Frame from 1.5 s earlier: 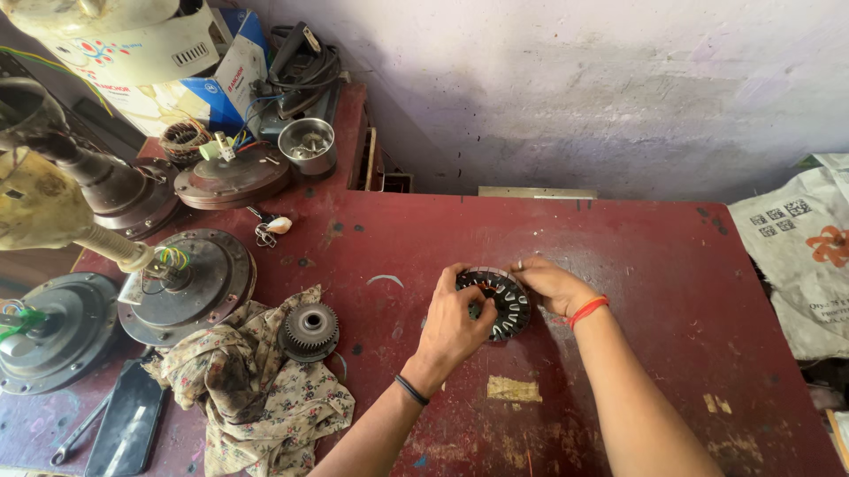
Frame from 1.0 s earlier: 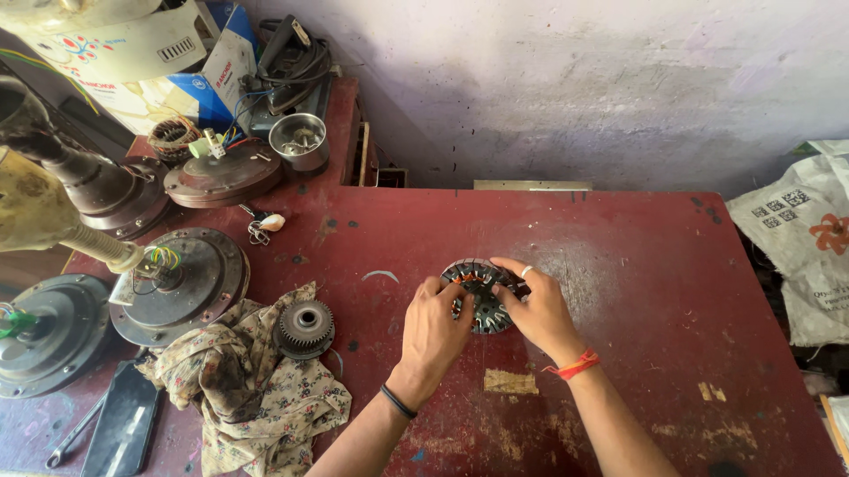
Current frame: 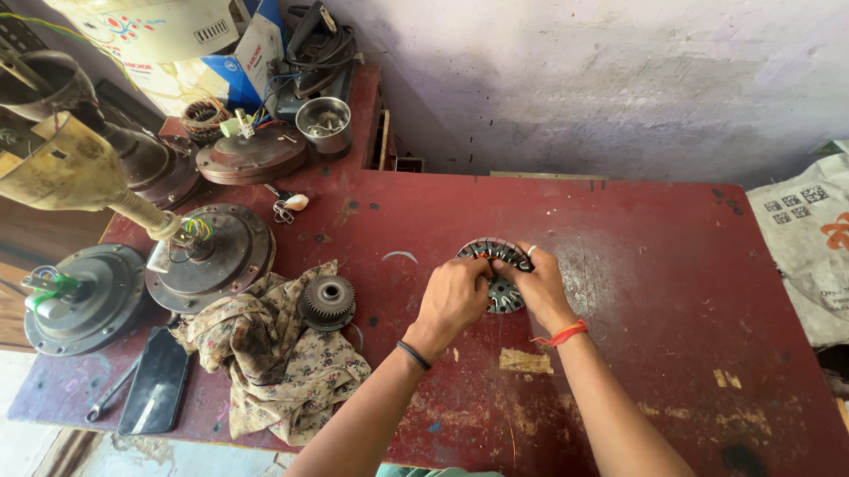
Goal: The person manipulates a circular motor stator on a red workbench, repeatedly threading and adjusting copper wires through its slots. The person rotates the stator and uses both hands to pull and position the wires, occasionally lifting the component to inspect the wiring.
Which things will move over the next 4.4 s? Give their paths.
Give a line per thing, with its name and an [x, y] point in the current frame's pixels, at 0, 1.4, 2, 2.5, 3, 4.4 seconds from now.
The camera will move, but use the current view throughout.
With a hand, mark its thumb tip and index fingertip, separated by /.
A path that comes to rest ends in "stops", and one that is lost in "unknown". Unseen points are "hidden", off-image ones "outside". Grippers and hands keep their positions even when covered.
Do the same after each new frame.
left hand: [480, 277]/[484, 275] [459, 266]/[450, 240] [497, 261]/[495, 250] [501, 261]/[494, 254] stops
right hand: [495, 265]/[496, 256] [496, 265]/[501, 259] [507, 263]/[508, 255] stops

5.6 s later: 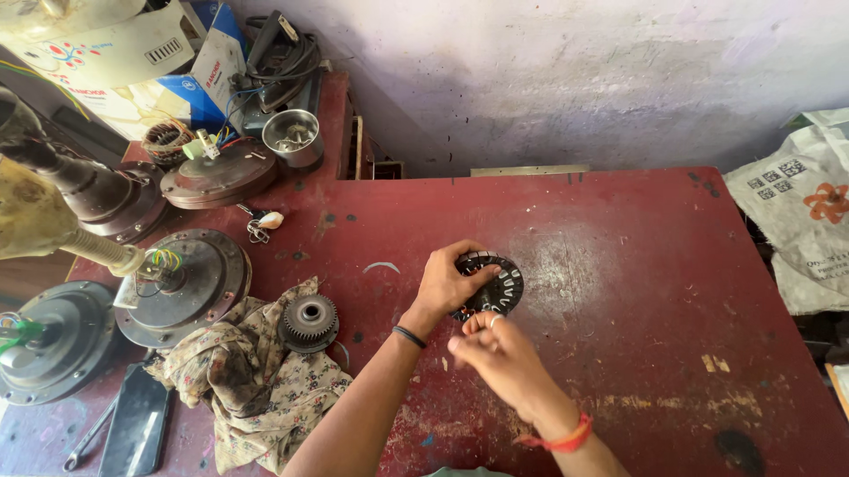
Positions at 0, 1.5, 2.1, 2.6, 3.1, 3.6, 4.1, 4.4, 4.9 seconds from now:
thin copper wire: [467, 331] [496, 269] [483, 277] [483, 278] [482, 298] [478, 330] [471, 348] [470, 348] [449, 338]
left hand: [498, 270]/[487, 260] [479, 279]/[490, 247] [456, 252]/[474, 251] [467, 270]/[472, 261] [449, 253]/[464, 252] [453, 263]/[465, 254] [458, 270]/[468, 252] [467, 273]/[467, 252] [476, 274]/[475, 254]
right hand: [451, 340]/[457, 334] [506, 264]/[505, 264] [487, 279]/[486, 281] [483, 280]/[483, 282] [487, 299]/[487, 306] [482, 339]/[488, 353] [472, 366]/[492, 379] [471, 362]/[482, 374] [447, 346]/[451, 348]

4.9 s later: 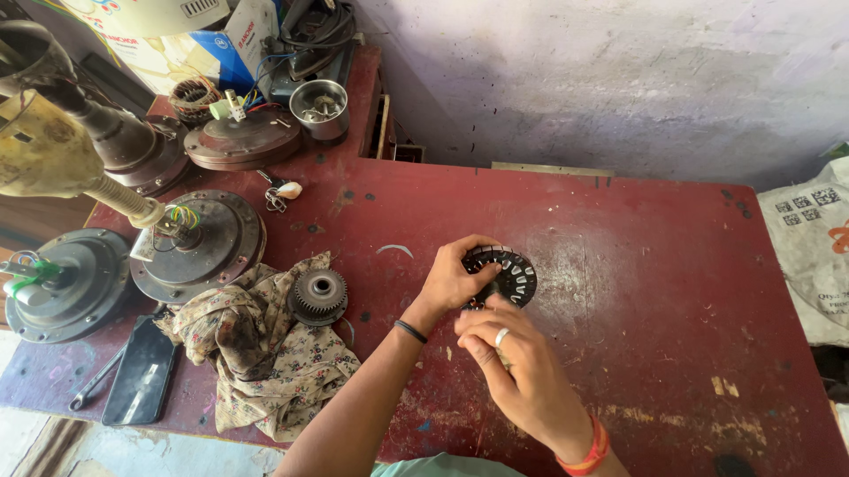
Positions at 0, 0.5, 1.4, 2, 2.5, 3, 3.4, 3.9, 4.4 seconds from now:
thin copper wire: [467, 330] [463, 365] [487, 301] [505, 302] [458, 360] hidden hidden hidden [516, 281]
left hand: [496, 269]/[497, 248] [497, 267]/[496, 248] [497, 266]/[497, 248] [495, 263]/[496, 254] [506, 269]/[493, 266] [504, 267]/[491, 259] [504, 263]/[496, 255] [505, 265]/[494, 260] [514, 276]/[502, 256]
right hand: [465, 337]/[468, 340] [457, 377]/[470, 382] [489, 302]/[505, 267] [508, 304]/[506, 292] [457, 377]/[451, 382] [452, 414]/[445, 378] [528, 380]/[508, 352] [544, 299]/[568, 279] [520, 285]/[508, 302]

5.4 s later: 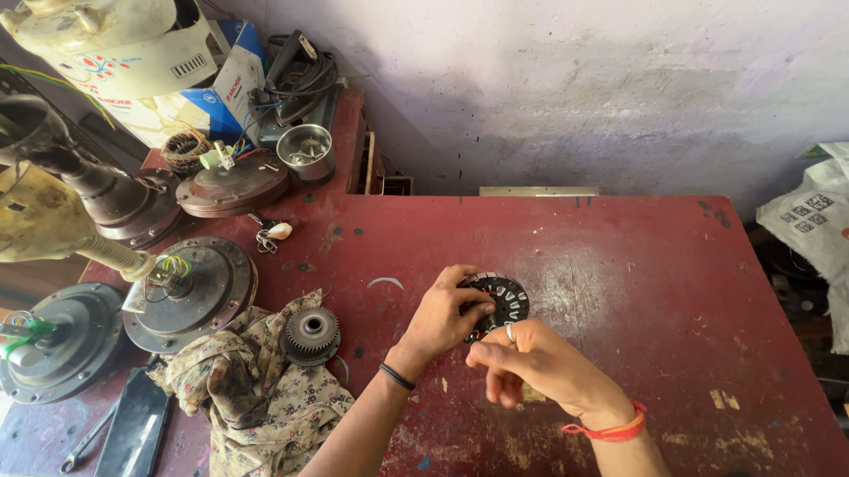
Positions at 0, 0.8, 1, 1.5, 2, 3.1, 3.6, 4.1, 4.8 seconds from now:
thin copper wire: [476, 344] [517, 283] [517, 285] [516, 293] [504, 300] [494, 303] [490, 321] [487, 362] [466, 374]
left hand: [489, 309]/[488, 300] [502, 293]/[497, 265] [492, 294]/[502, 260] [488, 288]/[521, 256] [480, 282]/[505, 268] [481, 295]/[487, 282] [475, 294]/[483, 279] [475, 293]/[482, 272] [487, 293]/[482, 276]
right hand: [484, 347]/[478, 374] [525, 274]/[513, 291] [523, 279]/[511, 298] [521, 286]/[509, 305] [507, 303]/[502, 322] [501, 301]/[494, 307] [496, 321]/[489, 328] [490, 377]/[490, 398] [464, 388]/[458, 390]

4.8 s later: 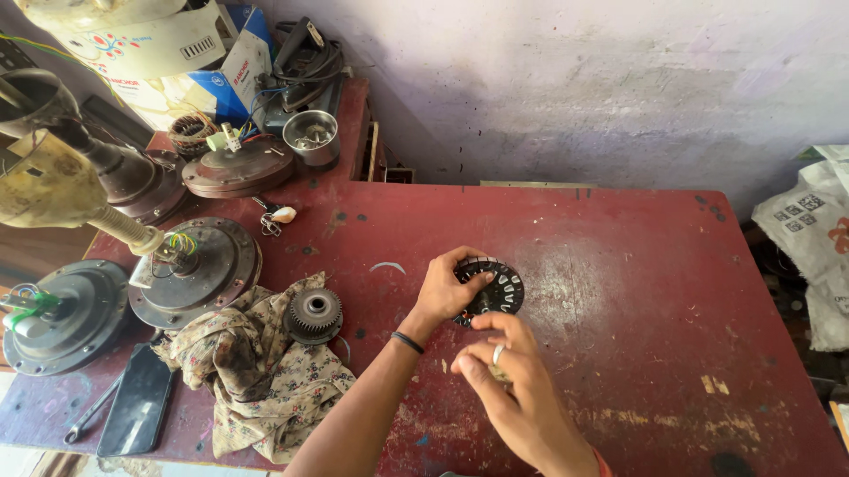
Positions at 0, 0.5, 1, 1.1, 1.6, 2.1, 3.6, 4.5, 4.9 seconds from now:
thin copper wire: [467, 348] [498, 395] [498, 379] [493, 372] [475, 342] [462, 320] [504, 352] stops
left hand: [489, 276]/[484, 260] [490, 275]/[483, 261] [493, 275]/[488, 262] [491, 274]/[488, 262] [490, 275]/[487, 263] [487, 276]/[485, 262] [488, 278]/[487, 263] [488, 268]/[486, 242] [490, 272]/[492, 247]
right hand: [465, 361]/[459, 364] [482, 413]/[479, 391] [478, 393]/[489, 404] [485, 404]/[504, 417] [503, 455]/[510, 416] [466, 326]/[478, 340] [489, 259]/[493, 254] [492, 246]/[493, 255] [499, 250]/[495, 259]

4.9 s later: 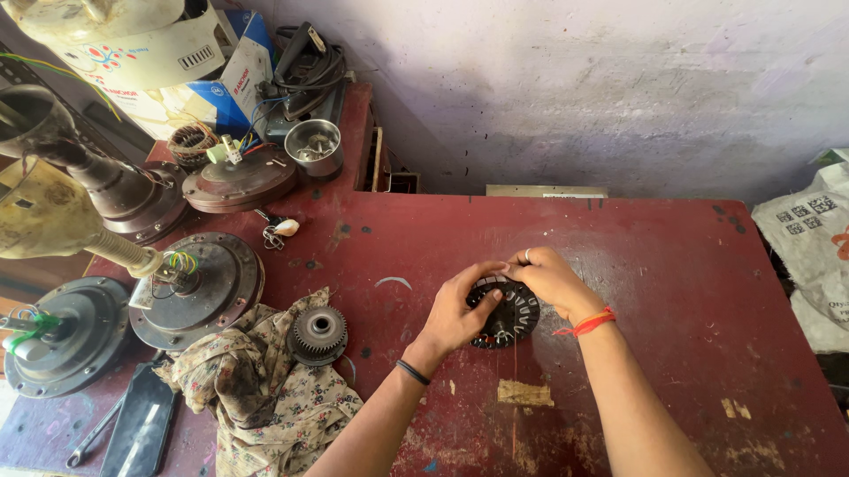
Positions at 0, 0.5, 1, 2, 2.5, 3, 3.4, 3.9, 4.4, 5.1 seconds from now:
thin copper wire: [515, 378] [518, 378] [520, 373] [519, 418] [532, 438] [489, 338] [490, 346] [485, 384] [503, 422] [511, 382]
left hand: [499, 293]/[501, 266] [496, 301]/[497, 273] [479, 293]/[486, 286] [479, 300]/[482, 284] [479, 296]/[484, 287] [486, 300]/[488, 280] [491, 300]/[491, 280] [495, 300]/[495, 279] [494, 299]/[492, 280] [490, 312]/[475, 284]
right hand: [507, 267]/[504, 276] [507, 270]/[501, 280] [524, 295]/[525, 295] [499, 312]/[501, 320] [498, 331]/[503, 345] [493, 340]/[499, 355] [495, 351]/[499, 356] [484, 397]/[483, 374] [496, 432]/[490, 404] [502, 386]/[506, 382]

